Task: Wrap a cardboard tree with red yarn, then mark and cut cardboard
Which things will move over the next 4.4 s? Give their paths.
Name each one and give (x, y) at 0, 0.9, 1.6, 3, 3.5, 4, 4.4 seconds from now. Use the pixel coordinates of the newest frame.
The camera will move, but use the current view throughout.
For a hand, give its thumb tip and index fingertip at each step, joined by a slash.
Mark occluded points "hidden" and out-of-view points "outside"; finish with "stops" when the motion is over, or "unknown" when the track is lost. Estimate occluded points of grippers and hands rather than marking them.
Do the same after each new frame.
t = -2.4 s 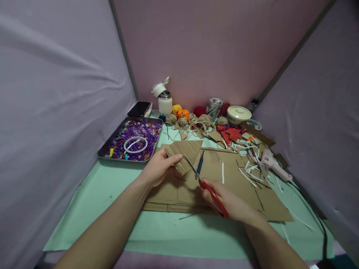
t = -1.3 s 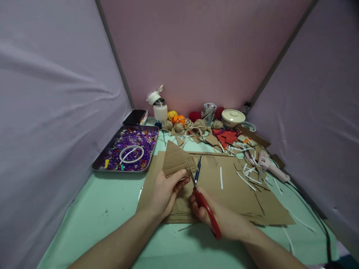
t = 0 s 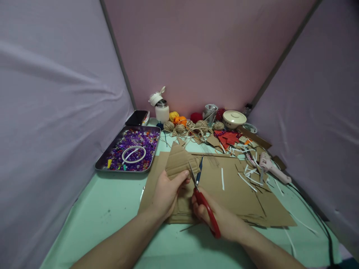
cardboard tree cutout: (181, 161) (178, 160) (186, 168) (188, 166) (188, 165) (187, 161) (178, 155)
red-handled scissors: (200, 197) (196, 197) hidden (200, 195) (200, 195) (199, 196) (215, 187)
left hand: (190, 171)/(185, 166) (187, 170)/(184, 164) (188, 170)/(188, 165) (193, 175)/(192, 174) (193, 176)/(192, 175) (191, 173)/(189, 173) (184, 168)/(181, 167)
right hand: (197, 207)/(193, 207) (189, 197)/(192, 207) unknown

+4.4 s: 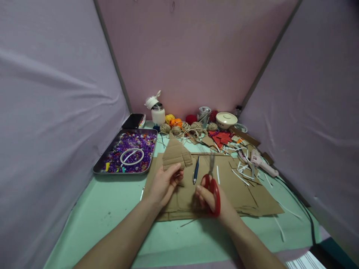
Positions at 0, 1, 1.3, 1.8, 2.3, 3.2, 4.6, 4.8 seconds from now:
cardboard tree cutout: (176, 154) (179, 154) (186, 159) (192, 166) (192, 166) (177, 154) (173, 158) (178, 160)
red-handled scissors: (211, 182) (201, 192) (198, 196) (198, 194) (198, 194) (203, 190) (201, 193) (202, 194)
left hand: (182, 165)/(180, 165) (173, 157)/(174, 158) (179, 161)/(176, 167) (185, 167)/(184, 172) (185, 166)/(184, 171) (176, 160)/(176, 160) (172, 157)/(172, 153) (176, 160)/(176, 156)

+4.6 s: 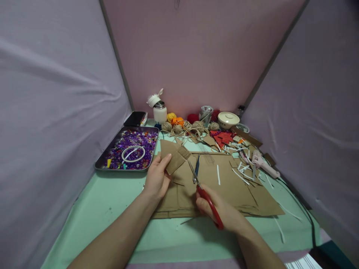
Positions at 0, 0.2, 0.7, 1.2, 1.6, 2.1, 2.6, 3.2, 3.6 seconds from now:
cardboard tree cutout: (174, 156) (178, 158) (191, 170) (190, 170) (178, 159) (191, 181) (170, 163) (185, 173) (198, 177)
red-handled scissors: (201, 192) (202, 192) (206, 193) (204, 192) (204, 192) (228, 175) (242, 175) (224, 173) (231, 173)
small cardboard offcut: hidden hidden hidden hidden hidden (203, 176) (217, 172) hidden hidden
left hand: (173, 155)/(173, 152) (177, 158)/(177, 154) (192, 171)/(193, 166) (192, 170)/(193, 166) (178, 159)/(178, 156) (195, 174)/(195, 169) (173, 157)/(173, 155) (182, 163)/(185, 161) (191, 172)/(189, 167)

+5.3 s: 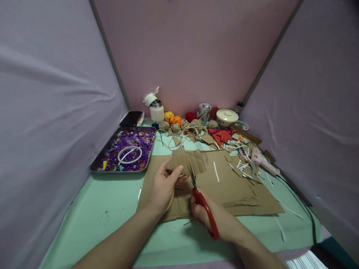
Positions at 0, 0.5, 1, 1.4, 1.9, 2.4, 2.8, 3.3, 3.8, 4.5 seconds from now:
cardboard tree cutout: (186, 162) (183, 161) (183, 161) (186, 159) (162, 144) (174, 149) (172, 149) (179, 151) (182, 151) (184, 154)
red-handled scissors: (198, 197) (197, 195) (197, 194) (197, 192) (198, 199) (198, 198) (197, 198) (189, 187) (192, 189) (192, 189)
left hand: (183, 166)/(180, 159) (181, 165)/(179, 159) (181, 164)/(179, 158) (189, 171)/(187, 175) (163, 153)/(160, 149) (167, 155)/(170, 150) (164, 154)/(165, 148) (171, 159)/(167, 146) (173, 160)/(167, 150) (175, 161)/(169, 151)
right hand: (193, 207)/(192, 206) (194, 201)/(193, 208) (194, 199)/(192, 207) (191, 198)/(194, 203) (191, 212)/(194, 209) (192, 211)/(191, 206) (190, 213)/(193, 209) (183, 194)/(186, 198) (187, 198)/(188, 199) (185, 195)/(191, 200)

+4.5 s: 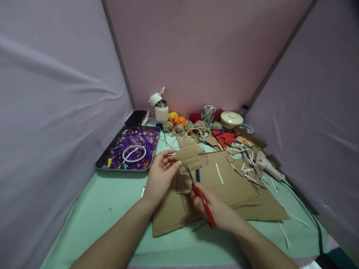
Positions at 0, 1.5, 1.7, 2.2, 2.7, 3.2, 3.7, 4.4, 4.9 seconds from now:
cardboard tree cutout: (190, 155) (194, 160) (194, 160) (193, 160) (195, 164) (195, 164) (189, 159) (172, 150) (185, 158)
left hand: (180, 162)/(175, 151) (187, 169)/(181, 158) (187, 168)/(181, 158) (185, 167)/(180, 158) (188, 170)/(184, 166) (187, 169)/(183, 166) (181, 161)/(179, 161) (177, 160)/(174, 160) (188, 169)/(187, 169)

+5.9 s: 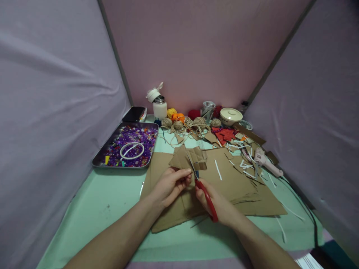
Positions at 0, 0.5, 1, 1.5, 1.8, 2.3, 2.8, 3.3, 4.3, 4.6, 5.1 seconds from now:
cardboard tree cutout: (187, 159) (173, 148) (189, 165) (184, 160) (186, 161) (197, 167) (200, 167) (196, 172) (198, 159) (196, 165) (188, 159)
red-handled scissors: (199, 185) (207, 179) (228, 170) (248, 159) (222, 161) (229, 162) (229, 162) (229, 162) (229, 162) (229, 162) (222, 162)
left hand: (193, 171)/(191, 171) (179, 159)/(176, 159) (188, 165)/(190, 166) (187, 166)/(185, 165) (187, 166)/(187, 161) (190, 168)/(189, 161) (202, 181)/(198, 179) (197, 174)/(195, 175) (180, 153)/(186, 160) (190, 164)/(186, 163) (187, 165)/(183, 158)
right hand: (193, 191)/(196, 195) (194, 184)/(201, 186) (205, 173)/(213, 171) (232, 156)/(240, 154) (221, 165)/(227, 161) (212, 164)/(210, 163) (207, 167)/(207, 171) (202, 170)/(204, 175) (210, 162)/(208, 167) (209, 163)/(206, 172) (225, 164)/(223, 163)

